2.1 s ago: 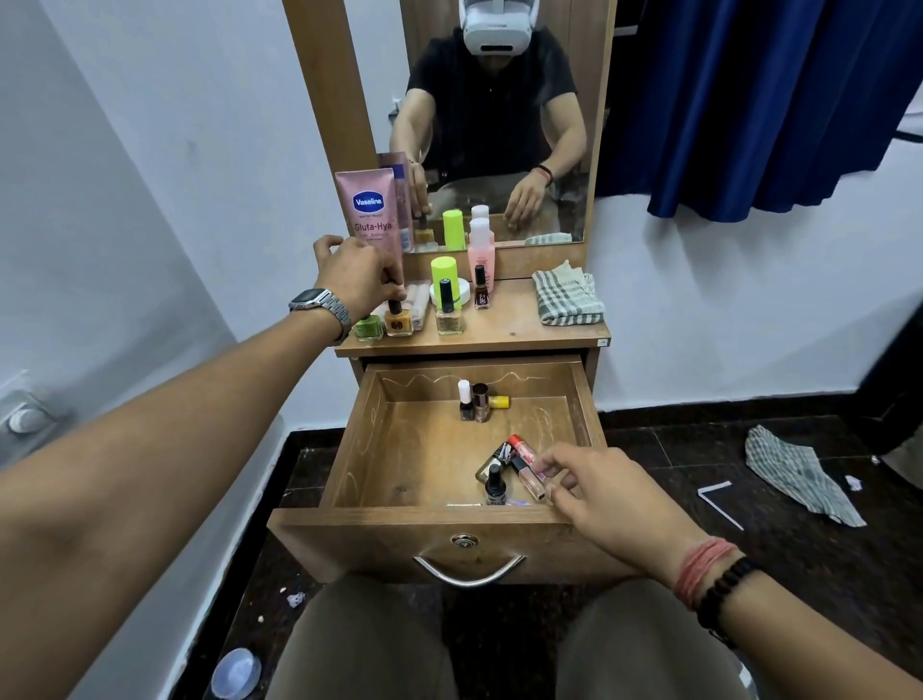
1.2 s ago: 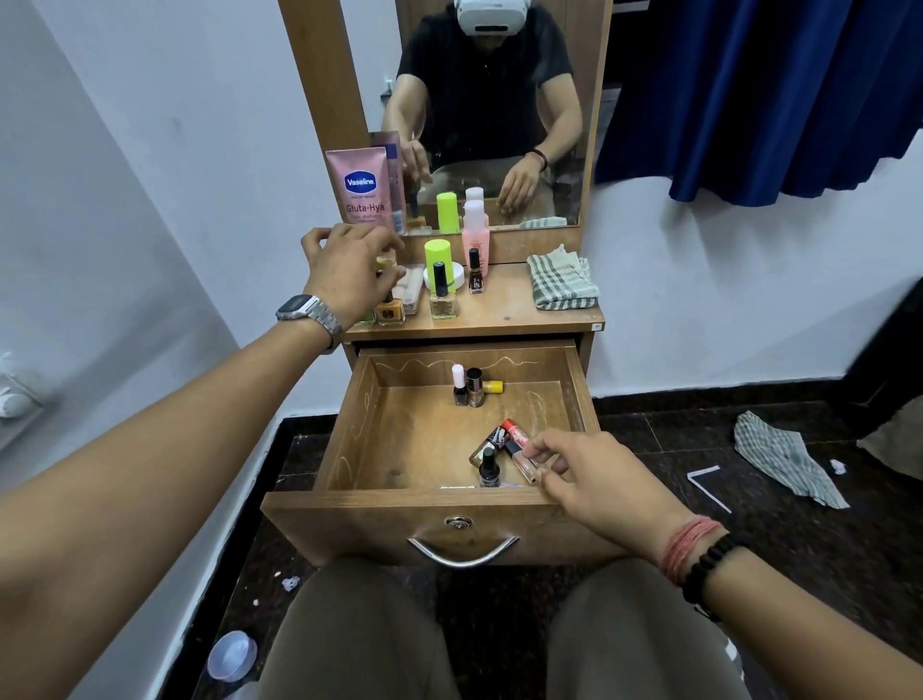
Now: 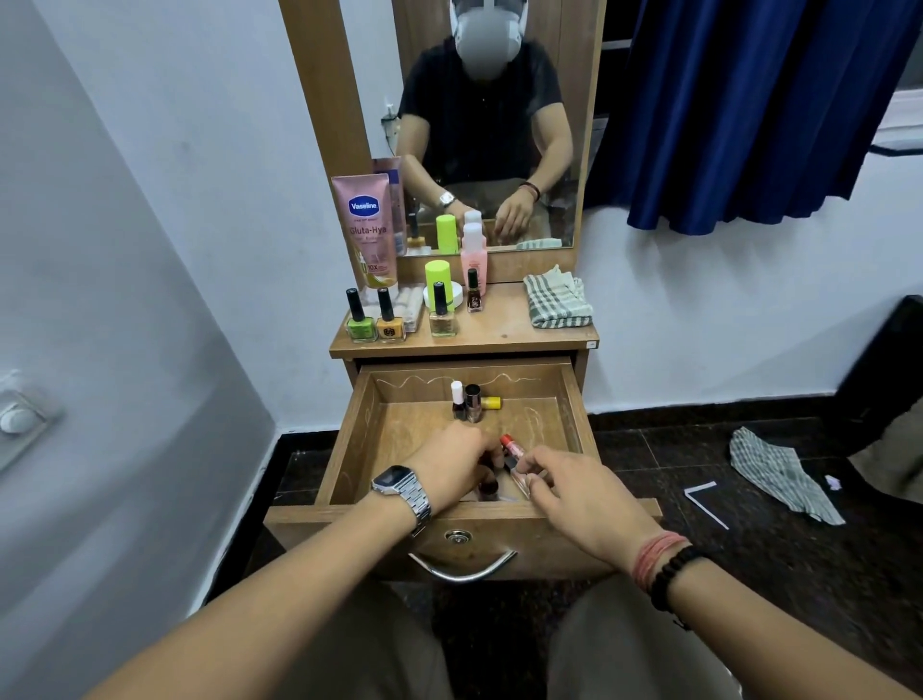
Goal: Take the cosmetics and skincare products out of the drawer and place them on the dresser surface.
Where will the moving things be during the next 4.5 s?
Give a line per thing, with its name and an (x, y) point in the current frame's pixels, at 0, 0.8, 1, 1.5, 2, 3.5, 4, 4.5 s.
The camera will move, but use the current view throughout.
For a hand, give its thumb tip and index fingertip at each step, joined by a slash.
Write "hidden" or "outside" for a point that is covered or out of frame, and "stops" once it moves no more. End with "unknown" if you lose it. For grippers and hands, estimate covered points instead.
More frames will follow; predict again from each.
black nail polish bottle with blue-white label: (487, 483) (415, 324) stops
dark nail polish with white cap: (459, 400) (459, 400) (459, 400) (459, 400) (459, 400) (497, 276) stops
brown nail polish bottle: (475, 403) (475, 403) (475, 403) (475, 403) hidden (511, 287) stops
left hand: (485, 465)/(498, 458) (416, 301)/(418, 289) (416, 298)/(423, 289) (417, 293)/(428, 280) (428, 387)/(438, 381) (430, 397)/(440, 395) (433, 404)/(443, 405) (432, 404)/(443, 405)
right hand: (527, 473)/(515, 469) (526, 470)/(514, 471) (525, 470)/(515, 471) (524, 474)/(514, 471) (465, 391)/(447, 371) (508, 263)/(509, 252) (504, 271)/(508, 258) (519, 264)/(516, 247)

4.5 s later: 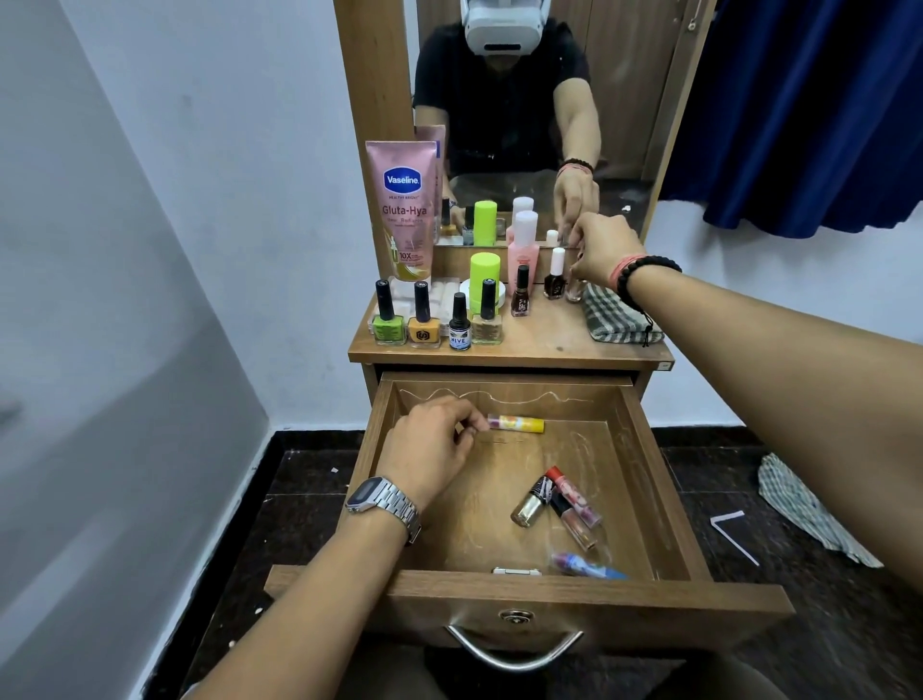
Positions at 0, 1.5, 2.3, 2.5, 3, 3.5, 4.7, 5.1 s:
brown nail polish bottle: (575, 286) (544, 301) stops
yellow lip balm tube: (516, 424) (504, 426) (578, 284) (564, 292) (572, 319) stops
red and pink lip balm tube: (573, 495) (573, 495) (573, 495) (573, 495) (573, 495) (572, 499) (520, 302) (519, 301)
right hand: (579, 263)/(576, 243) (525, 423)/(520, 419) (581, 279)/(582, 278) (569, 286)/(574, 285) (595, 259)/(600, 260) (560, 492)/(559, 469) (522, 290)/(522, 269) (526, 252)/(531, 236)

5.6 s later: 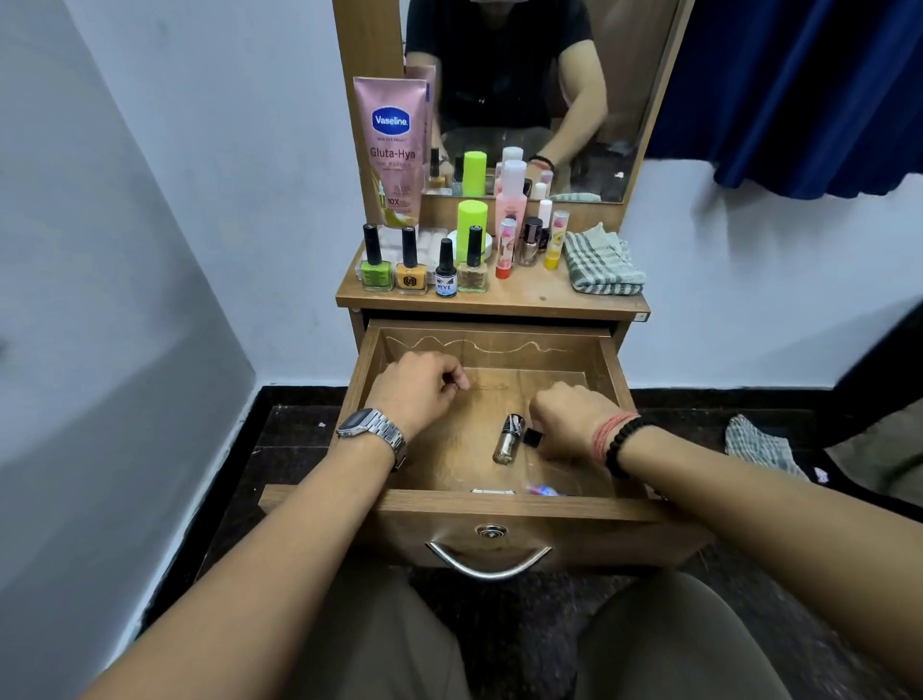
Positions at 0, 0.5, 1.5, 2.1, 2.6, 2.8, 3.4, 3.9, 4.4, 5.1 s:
nude lip gloss with black cap: (538, 440) (562, 243) (526, 252) stops
black and gold lipstick: (509, 439) (509, 439) (509, 439) (509, 439) (500, 441) (518, 351) (577, 249) (554, 262) (553, 262) (577, 250)
right hand: (536, 444)/(541, 425) (543, 258)/(553, 252) (549, 226)/(527, 212) (530, 209)/(519, 199) (506, 440)/(486, 427) (510, 373)/(504, 348) (568, 260)/(577, 251) (551, 266)/(559, 236) (546, 280)/(554, 253) (577, 247)/(584, 235)

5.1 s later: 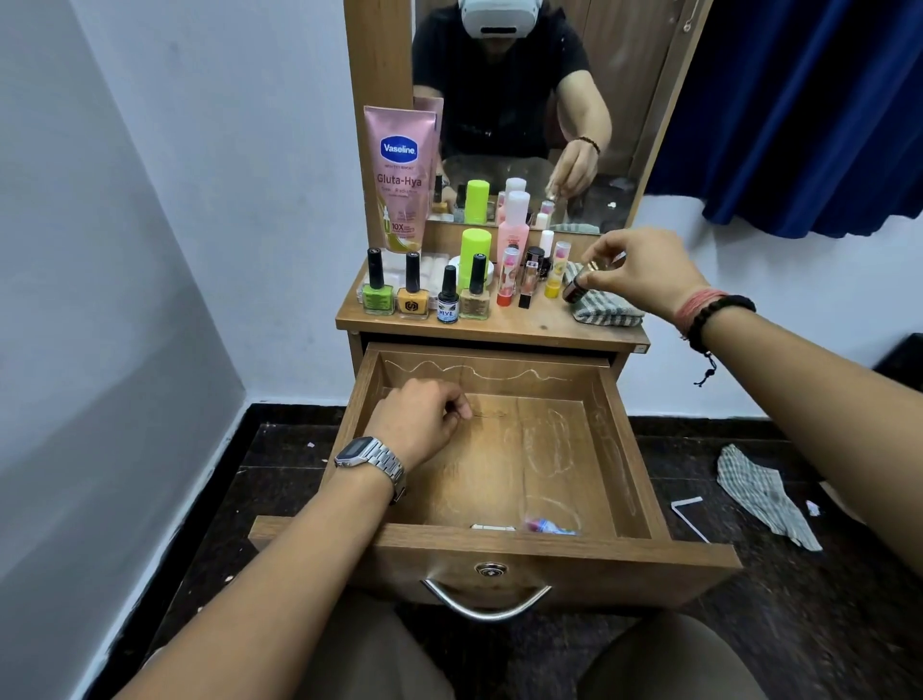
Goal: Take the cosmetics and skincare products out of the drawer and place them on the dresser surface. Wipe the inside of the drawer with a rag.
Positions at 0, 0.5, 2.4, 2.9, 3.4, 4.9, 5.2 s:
black and gold lipstick: (580, 281) (551, 287) stops
blue and pink lip balm tube: (549, 527) (549, 527) hidden (539, 438) (522, 333) hidden (509, 293)
green and white checked rag: (604, 305) (604, 305) (604, 305) (604, 305) (604, 305) (604, 305) (619, 291)
left hand: (457, 412)/(469, 419) (455, 412)/(468, 417) (453, 506)/(429, 504) (462, 468)/(455, 454) (523, 329)/(528, 319) (591, 270)/(598, 259) (616, 302)/(618, 293)
right hand: (580, 278)/(586, 267) (548, 281)/(558, 252) (584, 511)/(585, 528) (534, 439)/(524, 433) (597, 436)/(595, 403) (627, 525)/(609, 473) (627, 532)/(605, 482)

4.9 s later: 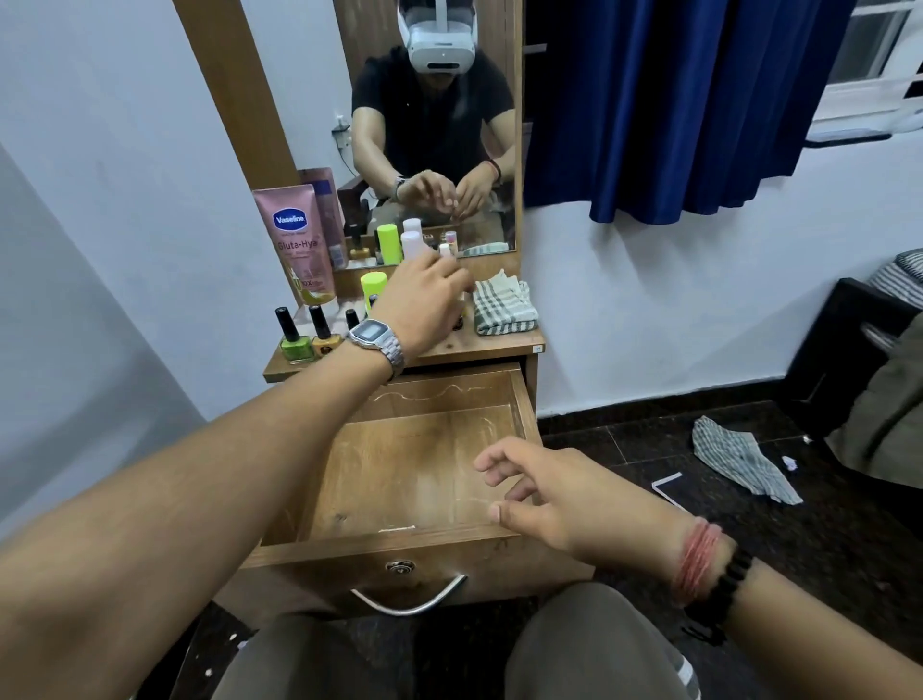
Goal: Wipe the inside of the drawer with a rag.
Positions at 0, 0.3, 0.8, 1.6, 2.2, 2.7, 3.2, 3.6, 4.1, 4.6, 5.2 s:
green and white checked rag: (503, 305) (515, 300) (563, 346) (452, 440) (318, 476) (308, 527) (320, 491) (316, 509) (316, 439) (346, 431) (362, 396)
left hand: (461, 293)/(468, 281) (500, 314)/(505, 304) (555, 351)/(550, 345) (337, 468)/(343, 470) (243, 511)/(269, 473) stops
right hand: (481, 508)/(468, 467) (484, 514)/(468, 475) (555, 384)/(548, 382) (424, 437)/(419, 429) (299, 495)/(300, 478) (319, 504)/(306, 527) (314, 500)/(304, 472) (319, 513)/(290, 518) (298, 460)/(303, 420) (338, 438)/(332, 423) (355, 400)/(354, 392)

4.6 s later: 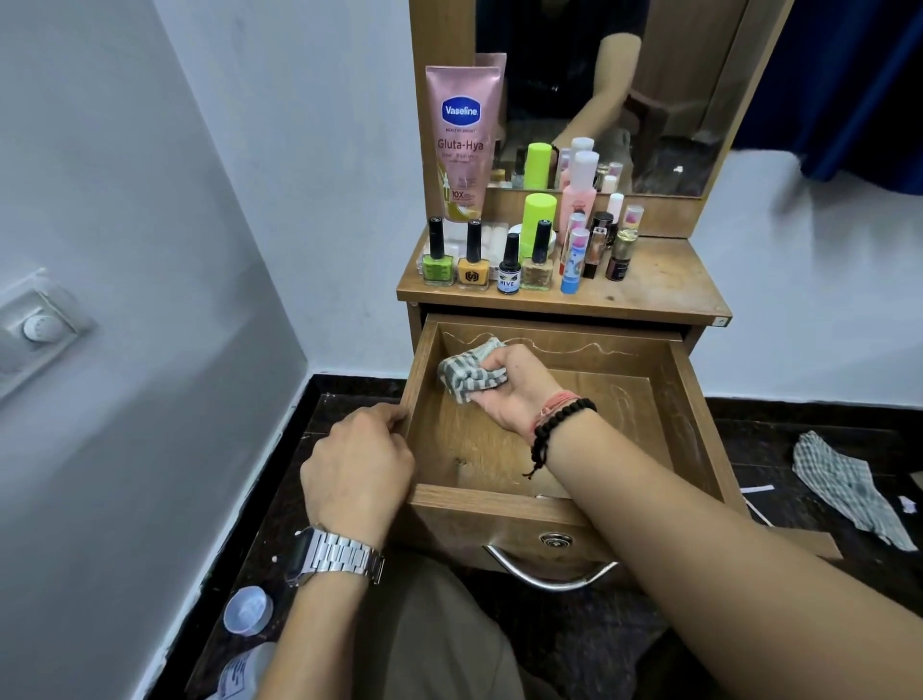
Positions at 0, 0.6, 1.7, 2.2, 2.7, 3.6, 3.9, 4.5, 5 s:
green and white checked rag: (470, 369) (494, 336) (466, 353) (581, 353) (525, 341) (580, 395) (641, 402) (643, 390) (680, 491)
left hand: (389, 434)/(407, 396) (388, 432)/(407, 399) (390, 433)/(407, 400) (390, 435)/(407, 402) (389, 435)/(408, 399) (391, 430)/(410, 399) (475, 436)/(489, 424) (473, 441)/(485, 434) (470, 443)/(484, 439)
right hand: (476, 377)/(463, 359) (503, 339)/(494, 329) (474, 351)/(466, 337) (586, 351)/(584, 332) (524, 340)/(528, 335) (600, 383)/(551, 369) (681, 383)/(668, 392) (680, 385)/(653, 391) (735, 483)/(680, 513)

